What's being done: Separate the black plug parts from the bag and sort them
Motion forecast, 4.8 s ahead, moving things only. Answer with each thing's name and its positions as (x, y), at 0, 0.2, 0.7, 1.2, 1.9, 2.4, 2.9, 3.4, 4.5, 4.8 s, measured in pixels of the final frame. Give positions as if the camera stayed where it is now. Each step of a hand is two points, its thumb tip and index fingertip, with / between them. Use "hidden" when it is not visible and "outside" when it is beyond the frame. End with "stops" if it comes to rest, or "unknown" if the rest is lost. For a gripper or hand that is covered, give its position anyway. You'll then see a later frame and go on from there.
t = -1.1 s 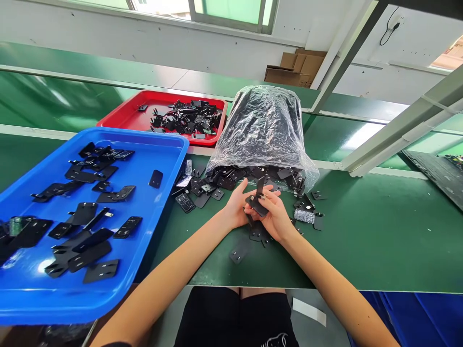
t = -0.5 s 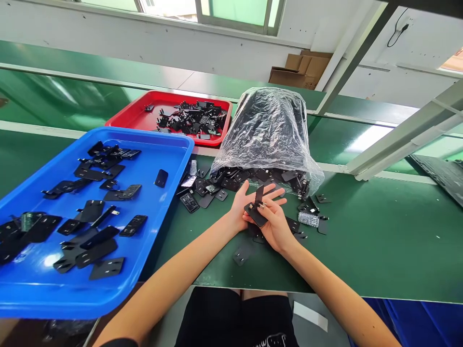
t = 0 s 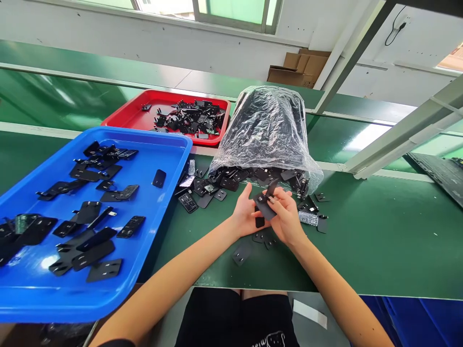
black plug plate: (260, 222) (257, 218) (249, 210) (249, 212) (238, 203) (244, 208) (236, 202) (237, 202) stops
black plug plate: (265, 206) (267, 205) (267, 214) (261, 212) (250, 205) (258, 209) (249, 202) stops
black plug plate: (271, 189) (274, 185) hidden hidden (263, 204) stops
right hand: (267, 198)/(265, 195) (269, 196)/(266, 192) (277, 211)/(270, 218) (269, 194)/(265, 202) (255, 222)/(256, 191) (249, 224)/(253, 196) (256, 221)/(264, 185) (255, 216)/(267, 182) (253, 215)/(259, 191) (253, 216)/(259, 191)

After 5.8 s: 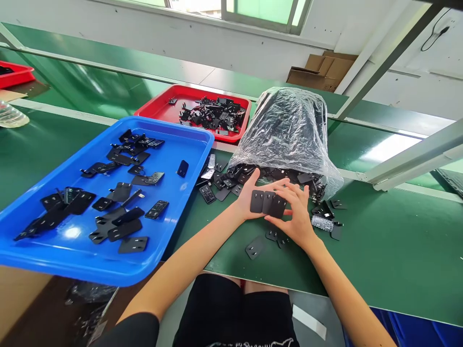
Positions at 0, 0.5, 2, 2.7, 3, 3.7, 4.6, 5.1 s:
handful of black plug plates: (222, 188) (222, 188) hidden hidden hidden hidden (236, 200) (267, 189)

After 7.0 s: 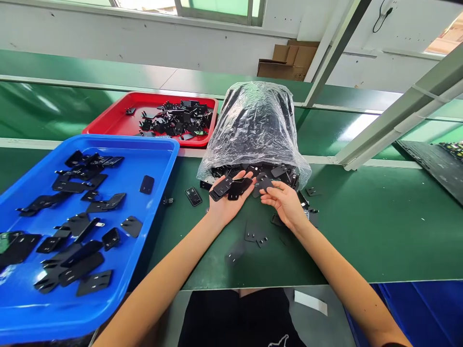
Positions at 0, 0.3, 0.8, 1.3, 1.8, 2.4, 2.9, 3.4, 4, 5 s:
handful of black plug plates: (231, 188) (229, 188) (229, 187) (229, 188) (230, 189) (237, 193) (238, 191) (230, 184) (234, 185) (228, 197)
black plug plate: (264, 184) (246, 202) (245, 197) (245, 199) (245, 200) (263, 194) (260, 218) (258, 214) (258, 216) hidden
left hand: (226, 176)/(242, 171) (225, 175)/(241, 170) (223, 174)/(241, 169) (222, 174)/(243, 169) (223, 174)/(245, 169) (232, 179)/(253, 176) (231, 181)/(252, 177) (223, 173)/(245, 166) (225, 174)/(249, 167) (221, 179)/(233, 176)
right hand: (265, 190)/(267, 190) (252, 200)/(253, 205) (251, 202)/(248, 207) (250, 204)/(247, 208) (250, 205)/(247, 207) (266, 197)/(265, 187) (249, 212)/(245, 215) (241, 216)/(241, 219) (240, 218)/(242, 223) (160, 183)/(184, 192)

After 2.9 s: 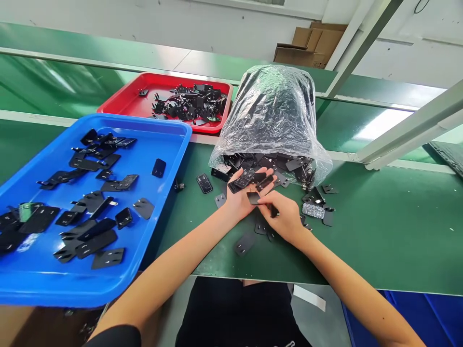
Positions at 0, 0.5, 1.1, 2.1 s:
handful of black plug plates: (250, 180) (244, 172) (247, 174) (240, 186)
left hand: (245, 169)/(266, 167) (237, 159)/(261, 154) (239, 161)/(264, 156) (234, 166)/(247, 165)
right hand: (262, 203)/(257, 206) (253, 206)/(253, 209) (253, 208)/(254, 214) (174, 164)/(197, 176)

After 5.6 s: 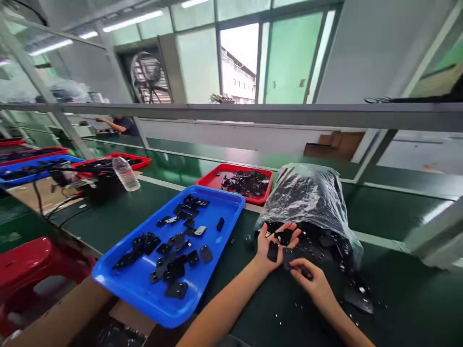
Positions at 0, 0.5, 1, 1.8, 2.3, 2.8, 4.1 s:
handful of black plug plates: (284, 236) (298, 240) (300, 238) (305, 241) (300, 240) (297, 237) (305, 244)
black plug plate: (307, 274) (318, 277) (321, 281) (324, 279) (340, 263) (323, 284) (316, 297)
black plug plate: (273, 252) (284, 257) (285, 257) (287, 260) (286, 258) (288, 260) (288, 268)
black plug plate: (288, 258) (300, 258) (301, 260) (309, 266) hidden hidden hidden
black plug plate: hidden hidden (307, 243) (313, 249) (305, 245) (305, 260) (299, 268)
left hand: (270, 223)/(290, 223) (283, 226)/(304, 229) (282, 224)/(303, 224) (283, 223)/(309, 225) (286, 225)/(303, 226) (288, 227)/(306, 228) (289, 231)/(314, 234)
right hand: (291, 269)/(291, 271) (303, 268)/(300, 260) (304, 273)/(306, 261) (306, 276)/(308, 257) (323, 256)/(328, 252) (314, 271)/(313, 275) (303, 283)/(300, 291)

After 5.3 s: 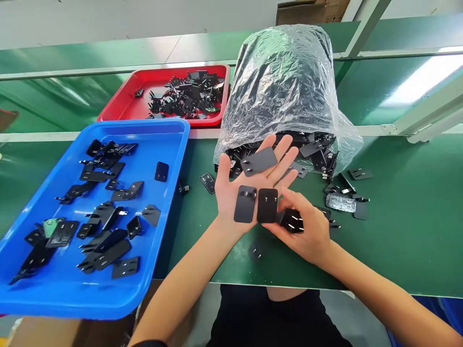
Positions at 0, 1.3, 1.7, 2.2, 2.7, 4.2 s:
handful of black plug plates: (259, 161) (256, 165) (257, 165) (269, 179) (275, 194) hidden
black plug plate: (292, 221) (301, 209) (302, 208) (315, 188) (307, 202) (298, 199)
left hand: (225, 151)/(273, 133) (233, 153)/(267, 142) (233, 152)/(269, 142) (254, 157)/(284, 161) (268, 164)/(298, 179) (191, 283)/(204, 273)
right hand: (267, 219)/(279, 189) (301, 195)/(285, 185) (298, 196)/(291, 188) (293, 190)/(296, 178) (293, 206)/(283, 185) (298, 190)/(288, 182)

